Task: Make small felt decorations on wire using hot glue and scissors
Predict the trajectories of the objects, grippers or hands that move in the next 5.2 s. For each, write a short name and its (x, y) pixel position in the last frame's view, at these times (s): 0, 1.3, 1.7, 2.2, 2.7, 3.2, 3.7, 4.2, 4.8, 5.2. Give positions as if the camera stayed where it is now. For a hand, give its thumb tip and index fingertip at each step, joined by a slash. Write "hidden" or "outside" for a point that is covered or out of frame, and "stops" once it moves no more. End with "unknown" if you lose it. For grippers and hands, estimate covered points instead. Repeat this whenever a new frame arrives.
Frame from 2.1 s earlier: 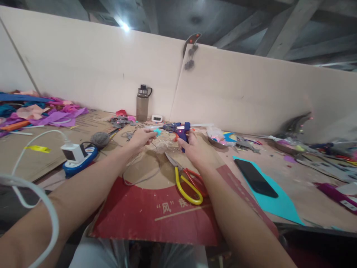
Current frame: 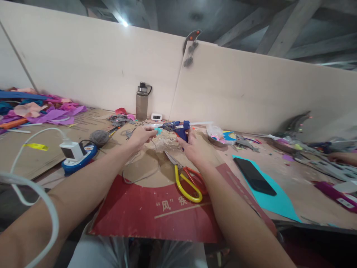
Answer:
blue hot glue gun: (182, 130) (183, 140) (192, 148) stops
teal felt decoration on grey string: (158, 130) (155, 129) (158, 126) (165, 125) (165, 124) (164, 125) (167, 127) (169, 129) (168, 135) (169, 136)
left hand: (158, 132)/(156, 134) (157, 129)/(153, 133) (158, 127)/(156, 130) (165, 127)/(163, 127) (165, 127)/(164, 127) (165, 127)/(164, 126) (168, 130)/(168, 129) (171, 133)/(169, 132) (168, 135)/(166, 138) (171, 137)/(170, 139)
right hand: (178, 138)/(181, 127) (182, 142)/(183, 145) (183, 138)/(184, 140) (163, 138)/(161, 137) (163, 138)/(166, 133) (165, 139)/(165, 135) (165, 140)/(164, 138) (171, 137)/(171, 140) (180, 134)/(180, 136) (179, 136)/(176, 136)

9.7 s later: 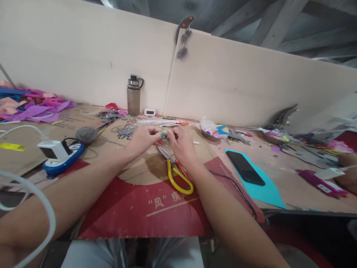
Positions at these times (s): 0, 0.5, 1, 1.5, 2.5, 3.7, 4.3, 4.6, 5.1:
right hand: (169, 130)/(170, 139) (168, 133)/(170, 136) (169, 130)/(171, 138) (169, 129)/(171, 140) (168, 131)/(168, 135) (168, 131)/(168, 133) (168, 132)/(169, 131) (168, 130)/(168, 133) (167, 131)/(167, 134)

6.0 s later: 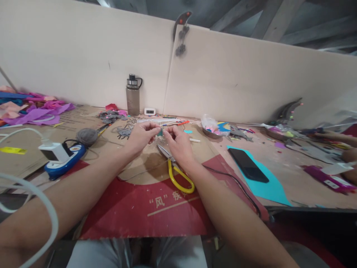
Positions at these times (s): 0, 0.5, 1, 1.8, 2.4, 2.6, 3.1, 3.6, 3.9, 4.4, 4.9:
blue hot glue gun: hidden hidden (178, 139) (175, 138) (173, 117) (169, 120) stops
teal felt decoration on grey string: (161, 132) (148, 121) (134, 109) (143, 117) (142, 119) stops
left hand: (162, 129)/(160, 130) (148, 117)/(146, 119) (131, 105)/(129, 106) (143, 113)/(142, 114) (142, 114)/(142, 117) (143, 114)/(143, 118) (145, 115)/(145, 118) stops
right hand: (165, 131)/(165, 135) (164, 132)/(164, 136) (145, 158)/(144, 163) (180, 141)/(184, 143) (170, 129)/(170, 125) (165, 132)/(165, 128) stops

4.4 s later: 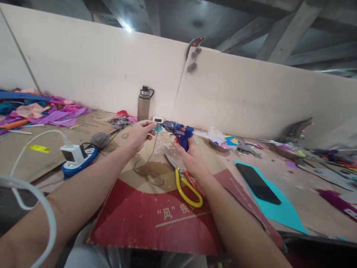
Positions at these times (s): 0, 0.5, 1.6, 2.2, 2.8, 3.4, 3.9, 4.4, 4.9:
blue hot glue gun: (181, 132) (180, 132) (197, 150) stops
teal felt decoration on grey string: (158, 127) (158, 128) (164, 132) (172, 139) stops
left hand: (159, 124)/(157, 126) (159, 124)/(156, 126) (164, 130)/(166, 129) (172, 137)/(172, 138) (173, 138)/(172, 140) (172, 136)/(170, 138) (173, 138)/(174, 138) (174, 137)/(171, 139) (173, 136)/(172, 139)
right hand: (176, 142)/(176, 140) (176, 143)/(176, 139) (185, 139)/(186, 142) (174, 137)/(175, 138) (174, 138)/(175, 139) (174, 138)/(175, 141) stops

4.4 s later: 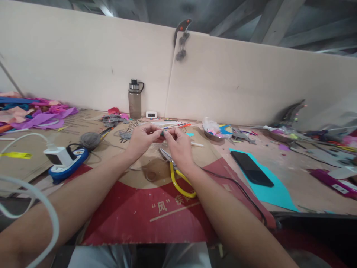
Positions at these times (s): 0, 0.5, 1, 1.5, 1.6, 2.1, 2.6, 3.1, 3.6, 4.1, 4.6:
blue hot glue gun: (186, 143) (186, 143) (186, 143) (186, 143) (186, 143) (186, 143) (186, 143) (186, 143) (186, 143) (186, 143) (175, 140)
teal felt decoration on grey string: (162, 134) (162, 133) (164, 132) (165, 134) (165, 134) (162, 136) (165, 136) (160, 135) (141, 117) (144, 117) (148, 119)
left hand: (163, 131)/(162, 133) (163, 130)/(162, 133) (164, 130)/(164, 134) (165, 131)/(164, 134) (166, 132)/(165, 134) (163, 130)/(161, 135) (166, 131)/(165, 136) (160, 131)/(158, 133) (138, 115)/(138, 116) (142, 116)/(140, 118) (146, 118)/(145, 121)
right hand: (165, 132)/(166, 136) (165, 132)/(165, 137) (166, 132)/(167, 137) (168, 131)/(168, 134) (168, 132)/(168, 135) (164, 134)/(166, 136) (169, 134)/(170, 137) (162, 137)/(163, 136) (144, 157)/(142, 164) (180, 137)/(184, 138) (182, 144)/(182, 144)

